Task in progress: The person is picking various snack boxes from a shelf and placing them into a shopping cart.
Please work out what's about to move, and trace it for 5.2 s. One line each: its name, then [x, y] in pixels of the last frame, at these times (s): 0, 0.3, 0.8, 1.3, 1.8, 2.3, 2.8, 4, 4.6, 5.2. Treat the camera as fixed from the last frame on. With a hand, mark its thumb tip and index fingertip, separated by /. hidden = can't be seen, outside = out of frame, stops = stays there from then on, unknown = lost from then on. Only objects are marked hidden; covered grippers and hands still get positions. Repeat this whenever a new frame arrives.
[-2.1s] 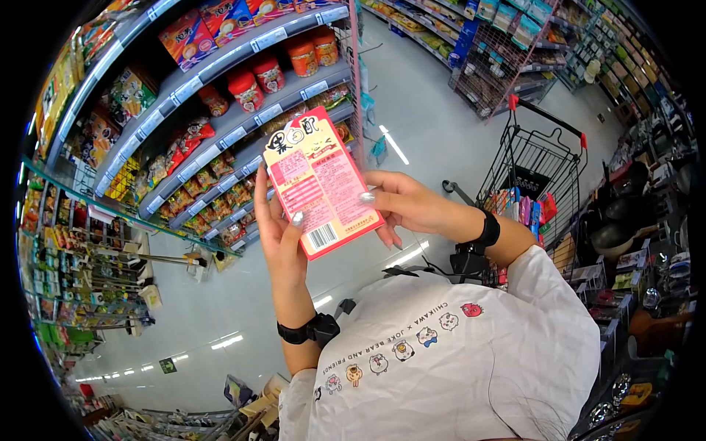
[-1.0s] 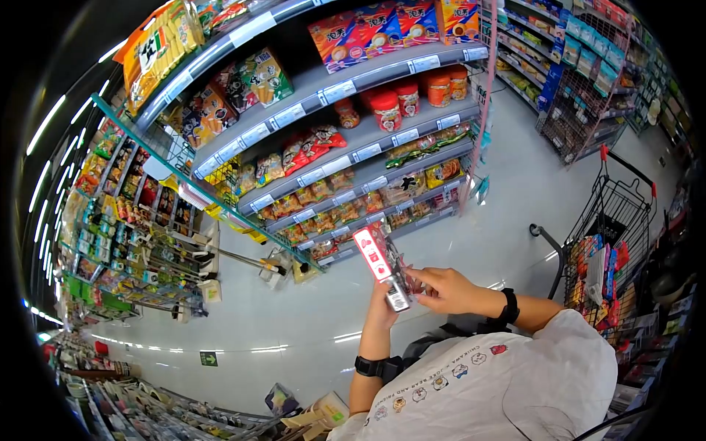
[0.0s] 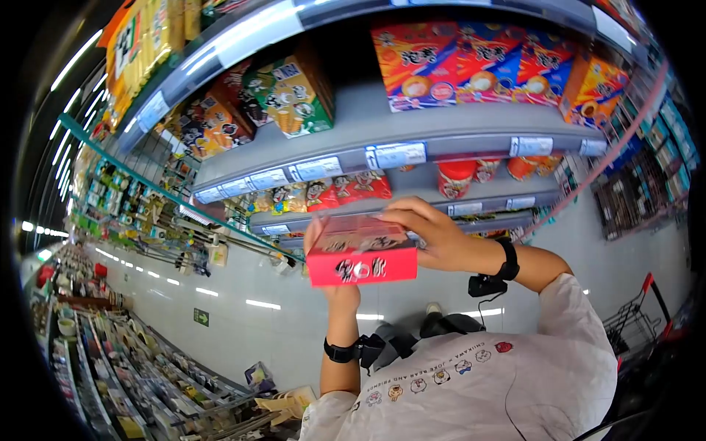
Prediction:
red and black NBA wafer roll box: [360, 250] [226, 222] [216, 130] [222, 114] [221, 112] [231, 111] [248, 117] [248, 117] hidden hidden
left hand: [343, 252]/[316, 223] [236, 219]/[203, 198] [227, 152]/[213, 138] [247, 145]/[217, 132] [247, 142]/[240, 134] [243, 142]/[238, 128] [248, 142]/[243, 128] [373, 219]/[377, 208] [547, 327]/[539, 341] [584, 374]/[571, 380]
right hand: [399, 246]/[384, 215] [278, 197]/[253, 170] [252, 135]/[229, 99] [247, 115]/[227, 102] [241, 110]/[231, 99] [245, 104]/[231, 94] [240, 103]/[224, 94] [404, 213]/[404, 192] [551, 374]/[552, 368] [570, 407]/[567, 405]

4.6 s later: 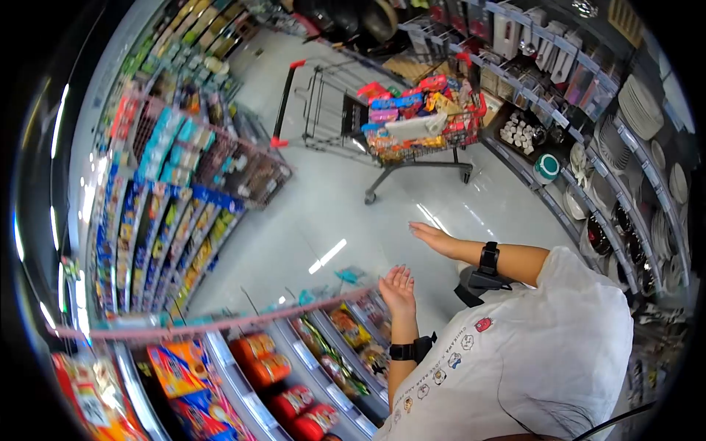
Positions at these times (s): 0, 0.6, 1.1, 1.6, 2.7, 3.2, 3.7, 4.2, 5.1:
yellow and purple Lakers wafer roll box: [442, 105] [442, 105] [442, 105] [442, 105] [429, 86] [346, 81] [283, 258] [331, 309] [324, 306]
left hand: [379, 277]/[396, 266] [392, 164]/[407, 167] [346, 109]/[361, 113] [379, 91]/[392, 102] [418, 82]/[424, 83] [366, 107]/[332, 105] [327, 274]/[268, 312] [332, 319]/[316, 374] [332, 324]/[308, 348]
right hand: [414, 232]/[410, 224] [428, 145]/[429, 144] [380, 108]/[385, 105] [411, 97]/[422, 95] [426, 77]/[433, 80] [369, 82]/[356, 65] [308, 236]/[258, 218] [332, 280]/[275, 297] [317, 290]/[279, 295]

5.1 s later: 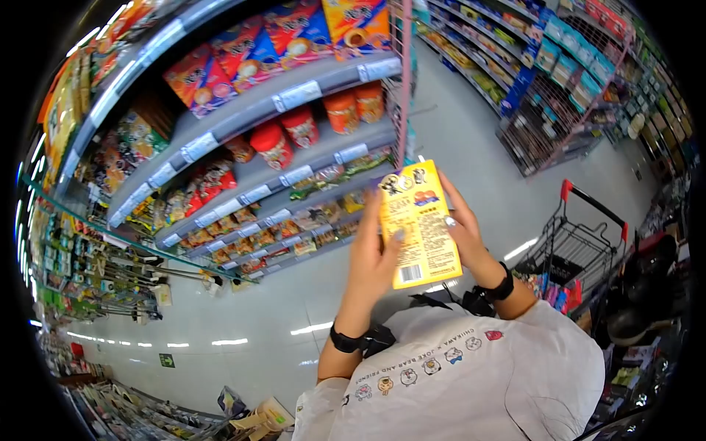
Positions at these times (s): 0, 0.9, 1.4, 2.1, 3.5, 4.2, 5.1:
yellow and purple Lakers wafer roll box: [419, 225] [223, 238] [261, 216] [291, 124] [89, 187] [98, 183] [99, 183]
left hand: [399, 232]/[378, 194] [209, 260]/[239, 232] [251, 240]/[266, 224] [270, 160]/[271, 147] [106, 196]/[93, 202] [115, 191]/[111, 194] [117, 191]/[104, 194]
right hand: [438, 224]/[442, 174] [261, 243]/[251, 208] [290, 225]/[287, 216] [313, 148]/[309, 126] [103, 189]/[103, 177] [110, 190]/[110, 181] [112, 203]/[116, 194]

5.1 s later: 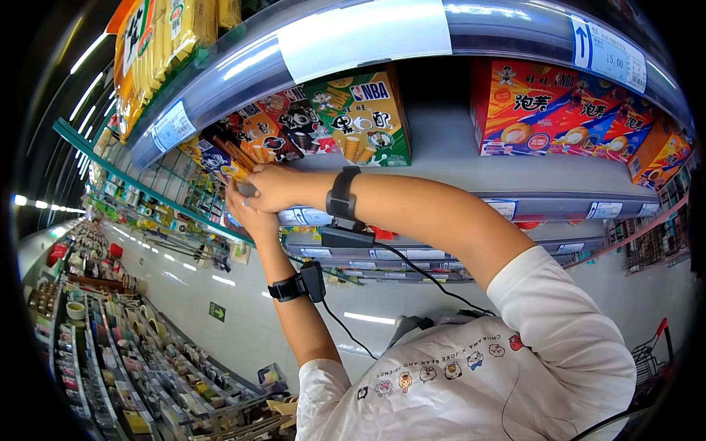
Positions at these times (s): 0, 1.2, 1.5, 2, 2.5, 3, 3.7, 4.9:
left hand: [261, 184]/[230, 178] [262, 185]/[229, 178] [254, 179]/[222, 177] [460, 282]/[457, 261] [536, 330]/[533, 327] [608, 357]/[604, 357] [640, 380]/[632, 385] [603, 421]/[595, 416]
right hand: [249, 205]/[254, 184] [245, 208]/[262, 195] [258, 242]/[244, 207] [400, 324]/[377, 298] [573, 341]/[586, 326] [611, 390]/[617, 387] [622, 409]/[619, 408] [588, 435]/[583, 433]

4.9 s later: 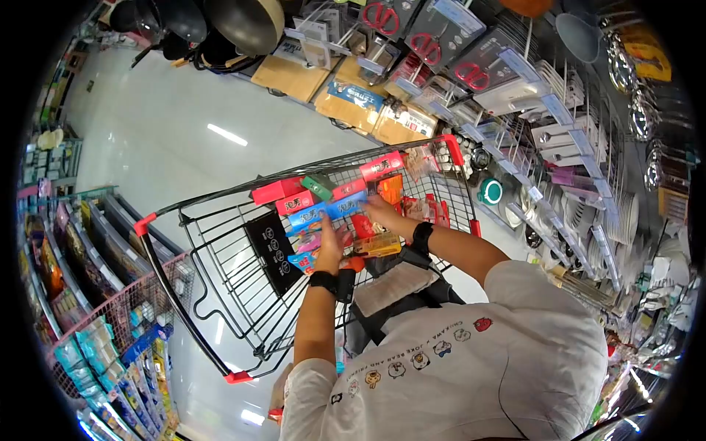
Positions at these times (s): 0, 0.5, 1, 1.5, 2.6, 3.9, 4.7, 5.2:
blue and red Warriors cream puff box: [347, 205] [355, 216] [356, 298] outside [472, 438] outside outside outside
left hand: [325, 212]/[329, 214] [344, 225]/[328, 217] [354, 316]/[321, 308] outside outside outside outside outside
right hand: [358, 203]/[362, 208] [376, 213]/[376, 213] [395, 297]/[386, 277] [453, 438]/outside outside outside outside outside

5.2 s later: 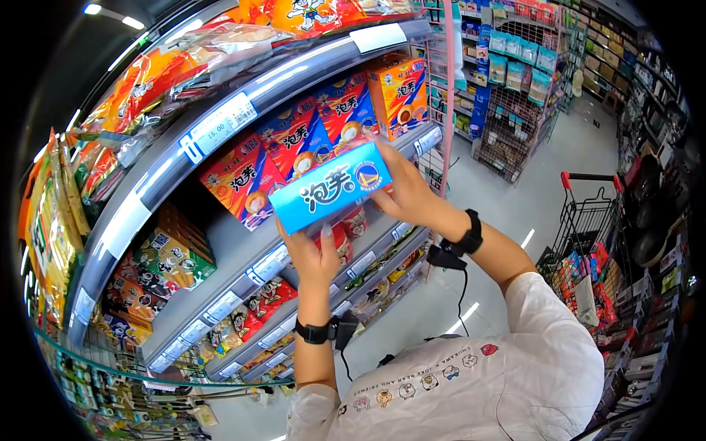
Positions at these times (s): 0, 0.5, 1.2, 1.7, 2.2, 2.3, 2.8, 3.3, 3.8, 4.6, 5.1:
blue and red Warriors cream puff box: [331, 190] [312, 150] [304, 149] [305, 146] [302, 146] [303, 146] [309, 155] [309, 155] [309, 155] hidden hidden
left hand: [323, 224]/[288, 201] [315, 198]/[278, 176] [320, 199]/[296, 177] [321, 199]/[298, 178] [316, 198]/[296, 178] [316, 198]/[296, 179] [314, 200]/[291, 180] [372, 227]/[362, 209] [525, 229]/[526, 209] [604, 277]/[596, 281] [599, 268]/[588, 279]
right hand: [366, 190]/[369, 136] [340, 164]/[346, 122] [336, 169]/[344, 135] [342, 165]/[344, 137] [343, 170]/[342, 146] [343, 169]/[342, 146] [344, 170]/[349, 143] [417, 183]/[425, 154] [551, 236]/[559, 222] [613, 302]/[618, 304] [607, 290]/[608, 301]

